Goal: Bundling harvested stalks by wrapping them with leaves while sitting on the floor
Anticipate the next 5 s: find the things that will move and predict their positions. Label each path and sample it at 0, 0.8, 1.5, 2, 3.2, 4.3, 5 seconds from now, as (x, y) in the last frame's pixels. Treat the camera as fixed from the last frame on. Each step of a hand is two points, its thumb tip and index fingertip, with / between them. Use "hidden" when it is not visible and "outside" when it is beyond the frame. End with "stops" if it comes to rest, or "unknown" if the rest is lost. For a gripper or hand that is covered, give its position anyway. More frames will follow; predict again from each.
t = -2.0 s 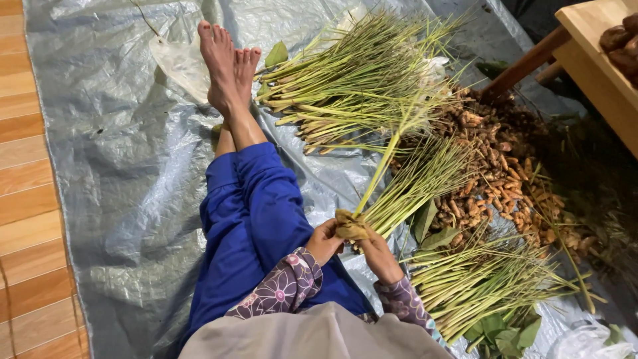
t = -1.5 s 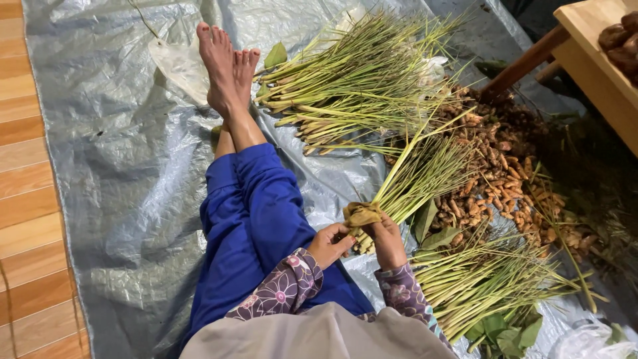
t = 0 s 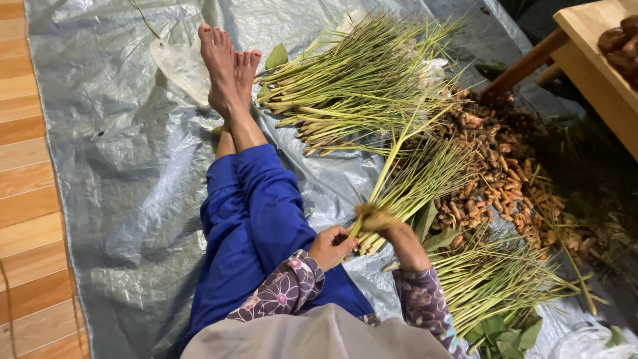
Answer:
single lemongrass stalk: (380, 185) (391, 184) (370, 209) (372, 218) (369, 209) (371, 220) (365, 212)
crumpled yellow-brown cloth: (374, 217) (372, 212) (362, 220) (372, 210) (396, 198) (383, 195) (412, 219)
left hand: (356, 242)/(353, 238) (356, 246)/(353, 243) (361, 248)/(357, 255) (361, 258)/(356, 262) (358, 247)/(356, 252) (358, 252)/(357, 255) (347, 232)/(349, 239)
right hand: (382, 222)/(358, 224) (376, 203)/(369, 208) (364, 214)/(362, 220) (379, 204)/(375, 209) (400, 188)/(391, 191) (382, 188)/(378, 184) (422, 217)/(423, 206)

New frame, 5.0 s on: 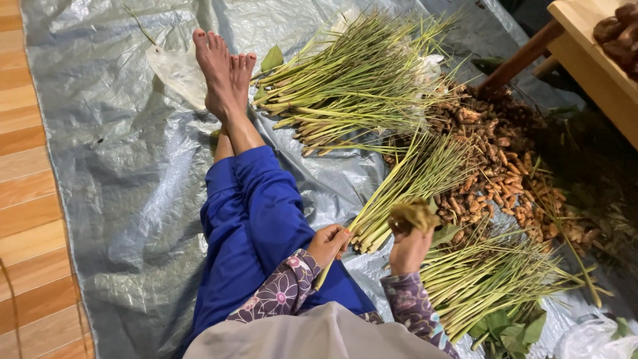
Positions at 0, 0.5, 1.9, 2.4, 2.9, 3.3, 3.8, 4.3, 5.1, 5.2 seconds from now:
single lemongrass stalk: (366, 210) (365, 202) (369, 217) (371, 221) (372, 223) (376, 223) (375, 220) stops
crumpled yellow-brown cloth: (413, 216) (357, 225) (374, 203) (390, 192) (392, 191) (402, 183) (416, 173) (428, 169) (467, 169) (491, 180)
left hand: (348, 231)/(351, 238) (347, 230)/(350, 227) (355, 245)/(357, 234) (355, 247)/(358, 235) (353, 249)/(358, 238) (353, 249)/(357, 238) (351, 247)/(356, 236) stops
right hand: (422, 214)/(422, 202) (350, 230)/(364, 205) (382, 196)/(379, 195) (412, 186)/(392, 187) (392, 188)/(389, 188) (403, 179)/(400, 179) (416, 167)/(412, 169) (428, 164)/(426, 166) (486, 162)/(477, 163) (502, 167)/(496, 173)

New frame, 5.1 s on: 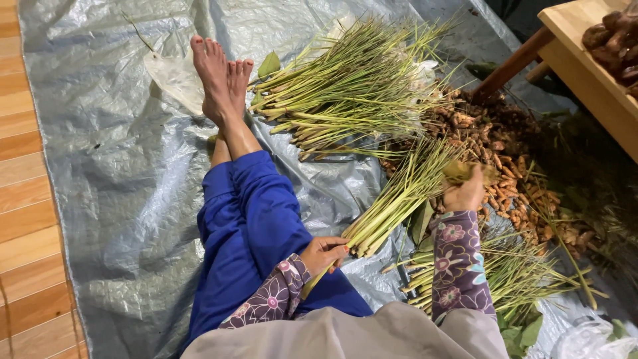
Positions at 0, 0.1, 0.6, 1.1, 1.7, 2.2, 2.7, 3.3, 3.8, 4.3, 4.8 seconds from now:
single lemongrass stalk: (371, 221) (371, 220) (366, 216) (368, 217) (370, 221) (372, 222) (373, 222) (373, 223) (373, 223) (372, 222) (360, 210)
crumpled yellow-brown cloth: (462, 173) (486, 183) (355, 241) (352, 226) (381, 204) (400, 192) (413, 180) (429, 175) (435, 172) (450, 173) (404, 219)
left hand: (347, 249)/(352, 241) (347, 248)/(351, 239) (347, 242)/(351, 235) (350, 243)/(353, 237) (350, 248)/(353, 242) (350, 250)/(353, 243) (350, 249)/(353, 243) (349, 251)/(353, 245) (349, 250)/(353, 243) (348, 249)/(352, 244) (344, 239)/(347, 227)
right hand: (480, 165)/(471, 166) (496, 170)/(490, 176) (360, 233)/(342, 239) (355, 222)/(353, 218) (388, 200)/(385, 198) (408, 186)/(404, 187) (419, 173)/(417, 176) (437, 167)/(434, 169) (443, 165)/(440, 167) (463, 167)/(458, 171) (430, 206)/(408, 207)

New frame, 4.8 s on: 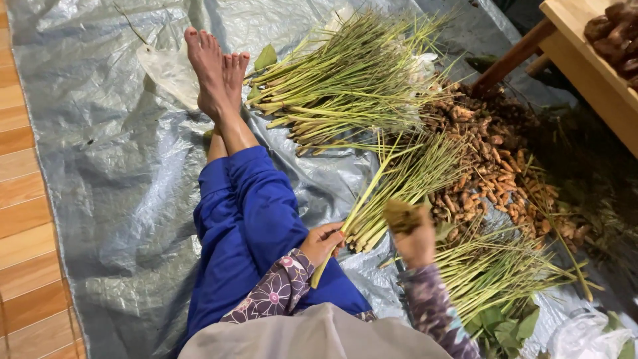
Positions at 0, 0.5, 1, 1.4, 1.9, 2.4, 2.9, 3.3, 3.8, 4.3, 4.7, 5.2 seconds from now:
single lemongrass stalk: (359, 206) (382, 203) (390, 187) (390, 187) (394, 194) (375, 181) (382, 179) (377, 177) (395, 180) (378, 180) (378, 179) (383, 181)
crumpled yellow-brown cloth: (403, 215) (364, 223) (362, 220) (354, 226) (376, 204) (349, 230) (359, 223) (356, 225) (380, 203) (354, 228) (357, 221) (365, 211)
left hand: (342, 235)/(345, 224) (345, 233)/(351, 236) (352, 242)/(353, 236) (349, 245)/(352, 241) (352, 249)/(353, 243) (348, 240)/(345, 232) (352, 243)/(351, 239) (351, 242)/(350, 236) (353, 253)/(352, 244) (351, 244)/(351, 238) (352, 247)/(350, 240) (349, 251)/(352, 245)
right hand: (429, 202)/(407, 203) (365, 211)/(361, 211) (387, 204)/(359, 206) (347, 227)/(347, 225) (378, 197)/(376, 195) (338, 228)/(347, 223) (355, 225)/(355, 220) (350, 227)/(350, 218) (380, 200)/(379, 196) (349, 229)/(347, 230) (356, 216)/(352, 211) (369, 206)/(365, 202)

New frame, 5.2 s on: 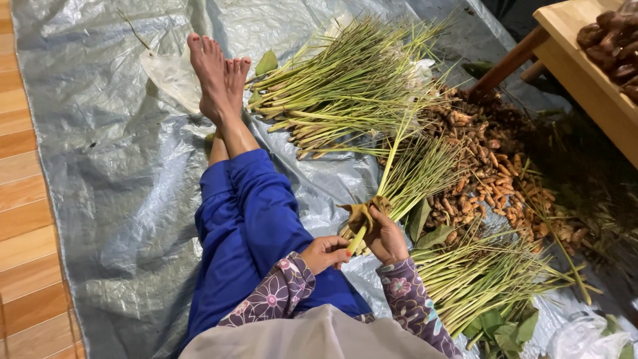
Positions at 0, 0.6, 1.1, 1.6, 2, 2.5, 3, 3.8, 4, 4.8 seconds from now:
single lemongrass stalk: (383, 184) (366, 198) (371, 199) (378, 207) (378, 211) (381, 215) (375, 193) (365, 176) stops
crumpled yellow-brown cloth: (365, 214) (352, 227) (357, 223) (371, 209) (378, 198) (389, 188) (385, 217) (352, 234) (351, 231) (349, 243)
left hand: (349, 254)/(352, 247) (352, 248)/(354, 253) (349, 254)/(350, 260) (354, 262)/(356, 264) (353, 266)/(356, 267) (354, 266)/(355, 270) (347, 245)/(350, 251) (338, 236)/(347, 231) (343, 237)/(347, 240) (344, 233)/(346, 243)
right hand: (369, 209)/(364, 205) (356, 221)/(348, 227) (360, 218)/(355, 215) (371, 204)/(368, 199) (382, 194)/(373, 191) (394, 182)/(389, 183) (391, 212)/(382, 201) (360, 235)/(359, 227) (351, 234)/(345, 228) (359, 240)/(355, 241)

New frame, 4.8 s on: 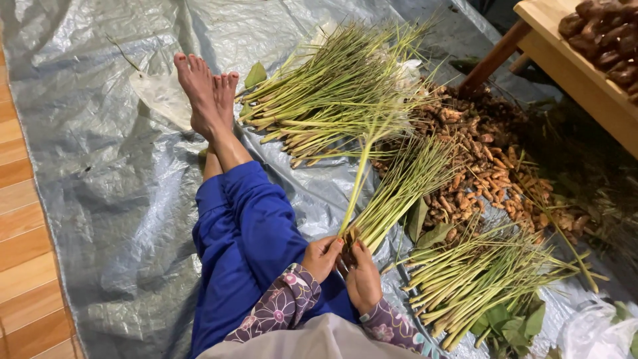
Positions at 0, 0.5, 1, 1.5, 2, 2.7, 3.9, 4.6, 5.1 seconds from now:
single lemongrass stalk: (357, 186) (356, 185) (371, 189) (378, 189) (383, 201) (358, 225) (368, 230) stops
crumpled yellow-brown cloth: (348, 250) (354, 238) (344, 239) (353, 229) (372, 209) (353, 226) (383, 197) (391, 190) (401, 183)
left hand: (341, 241)/(344, 251) (337, 248)/(343, 236) (341, 256)/(340, 249) (346, 253)/(347, 247) (349, 262)/(348, 259) (347, 257)/(349, 257) (349, 265)/(352, 267) stops
right hand: (357, 246)/(354, 247) (366, 241)/(349, 233) (355, 241)/(346, 236) (356, 230)/(353, 228) (378, 210)/(373, 206) (353, 224)/(353, 220) (385, 195)/(384, 193) (394, 186)/(395, 186) (404, 179)/(405, 177)

